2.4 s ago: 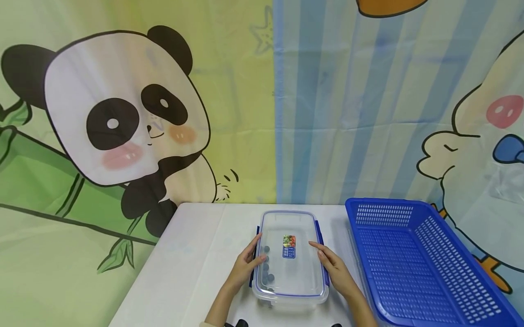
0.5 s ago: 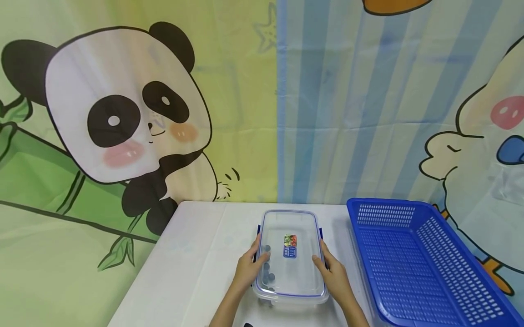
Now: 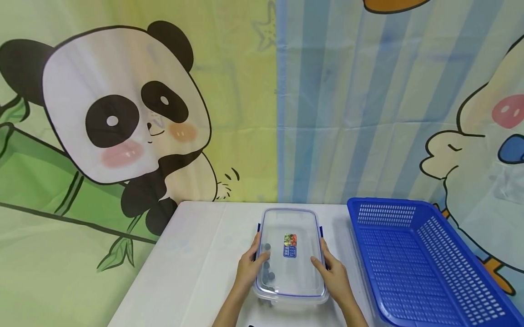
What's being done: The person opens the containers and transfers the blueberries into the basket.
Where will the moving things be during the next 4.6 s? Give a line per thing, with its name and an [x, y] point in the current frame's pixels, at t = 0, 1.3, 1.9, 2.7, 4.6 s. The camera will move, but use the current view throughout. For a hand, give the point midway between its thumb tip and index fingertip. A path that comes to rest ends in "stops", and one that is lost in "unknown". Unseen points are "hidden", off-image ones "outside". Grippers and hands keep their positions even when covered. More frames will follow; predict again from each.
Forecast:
clear plastic lid with blue rim: [290, 253] [290, 251] [289, 243] [209, 239] [202, 258]
left hand: [262, 243] [261, 241] [258, 233] [182, 232] [179, 244]
right hand: [316, 248] [317, 246] [316, 240] [235, 238] unknown

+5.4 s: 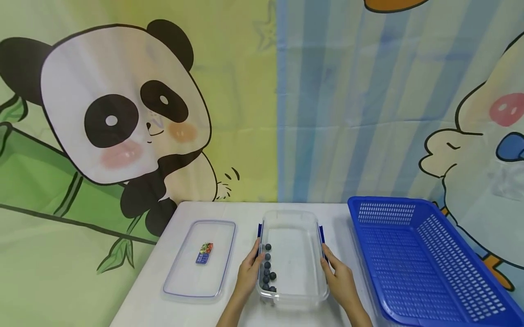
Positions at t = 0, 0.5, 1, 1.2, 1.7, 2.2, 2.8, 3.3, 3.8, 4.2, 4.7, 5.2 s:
blueberry: [273, 289] [273, 289] [273, 289] [273, 289] [273, 289] hidden hidden [272, 285] [307, 246] [370, 228] [381, 248] [381, 257]
right hand: [322, 253] [319, 249] [272, 280] [274, 282] [275, 287] [273, 288] [270, 289] [270, 283] [307, 245] [369, 230] [385, 248] [386, 256]

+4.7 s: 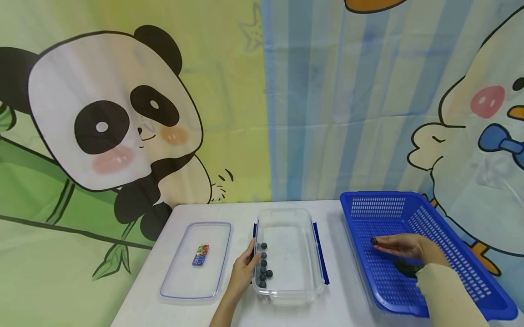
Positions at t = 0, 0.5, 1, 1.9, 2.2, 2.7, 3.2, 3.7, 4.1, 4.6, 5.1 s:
blueberry: [374, 241] [375, 249] [370, 262] stops
right hand: [378, 241] [379, 249] [367, 226] [268, 277] [268, 283] [271, 290] [270, 292] [269, 293] [269, 290] [271, 285] [269, 293]

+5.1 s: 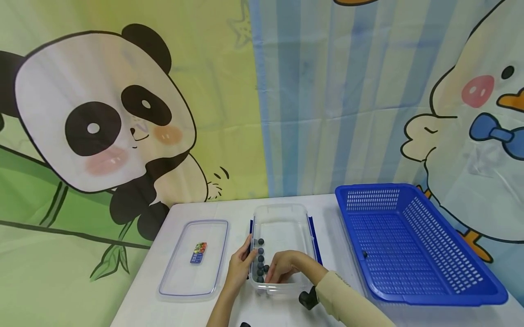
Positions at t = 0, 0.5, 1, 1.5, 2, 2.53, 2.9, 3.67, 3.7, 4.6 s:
blueberry: hidden [268, 276] [309, 238] [369, 234] [373, 244] hidden hidden hidden hidden hidden
right hand: [266, 288] [266, 275] [307, 238] [369, 234] [374, 245] [376, 237] [350, 223] [267, 268] [266, 270] [263, 285]

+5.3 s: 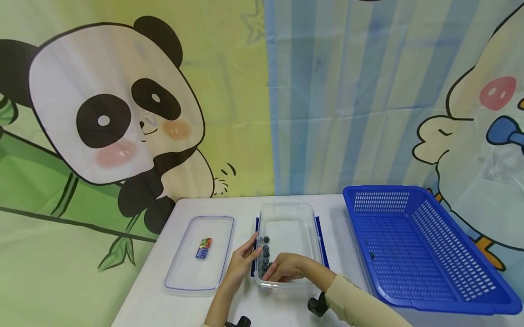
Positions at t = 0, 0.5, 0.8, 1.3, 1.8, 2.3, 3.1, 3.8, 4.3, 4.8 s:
blueberry: hidden [275, 259] [316, 236] [375, 237] [381, 247] [375, 254] stops
right hand: [265, 284] [274, 259] [315, 237] [376, 238] [382, 247] [387, 243] [297, 239] [273, 264] [272, 261] [269, 265]

